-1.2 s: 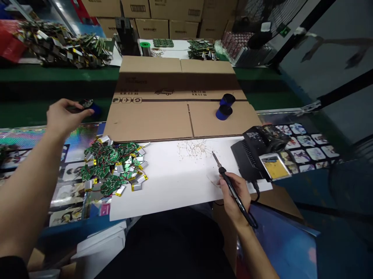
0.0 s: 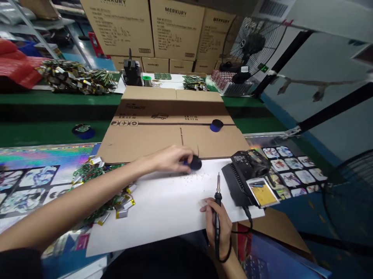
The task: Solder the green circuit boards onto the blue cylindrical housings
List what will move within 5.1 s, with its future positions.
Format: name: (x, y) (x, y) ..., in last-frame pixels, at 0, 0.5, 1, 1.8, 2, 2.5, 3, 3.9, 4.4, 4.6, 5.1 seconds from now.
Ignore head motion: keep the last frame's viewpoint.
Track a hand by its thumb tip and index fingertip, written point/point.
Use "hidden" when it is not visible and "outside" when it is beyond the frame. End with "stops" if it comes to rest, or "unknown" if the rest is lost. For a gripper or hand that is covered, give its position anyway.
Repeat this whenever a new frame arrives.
blue cylindrical housing: (194, 163) (155, 199) (155, 199) (155, 199) (155, 199) (155, 199) (155, 199) (155, 199) (155, 199) (155, 199) (160, 194)
black soldering iron: (218, 205) (218, 205) (221, 203) (186, 189) (188, 189) (201, 188) (202, 190) (202, 188) (207, 189) (208, 189) (200, 195)
round green circuit board: hidden hidden (116, 173) (158, 195) (158, 200) (173, 193) (172, 185) (179, 187) (187, 186) (187, 188) (180, 195)
small silver battery with yellow tape: hidden hidden (131, 166) (157, 170) (153, 187) hidden hidden (153, 197) (147, 173) (147, 169) (147, 169)
left hand: (191, 171)/(188, 164) (125, 171)/(127, 170) (130, 168)/(127, 168) (161, 174)/(153, 171) (166, 177)/(159, 172) (168, 200)/(164, 197) (167, 185)/(172, 182) (150, 191)/(155, 181) (141, 178)/(144, 170) (147, 194)/(155, 184) (171, 201)/(162, 170)
right hand: (210, 209)/(207, 202) (207, 206)/(207, 200) (207, 205)/(209, 197) (165, 197)/(174, 186) (167, 198)/(174, 191) (183, 186)/(192, 184) (191, 197)/(191, 191) (178, 198)/(191, 187) (185, 197)/(197, 186) (185, 198)/(198, 187) (180, 205)/(189, 191)

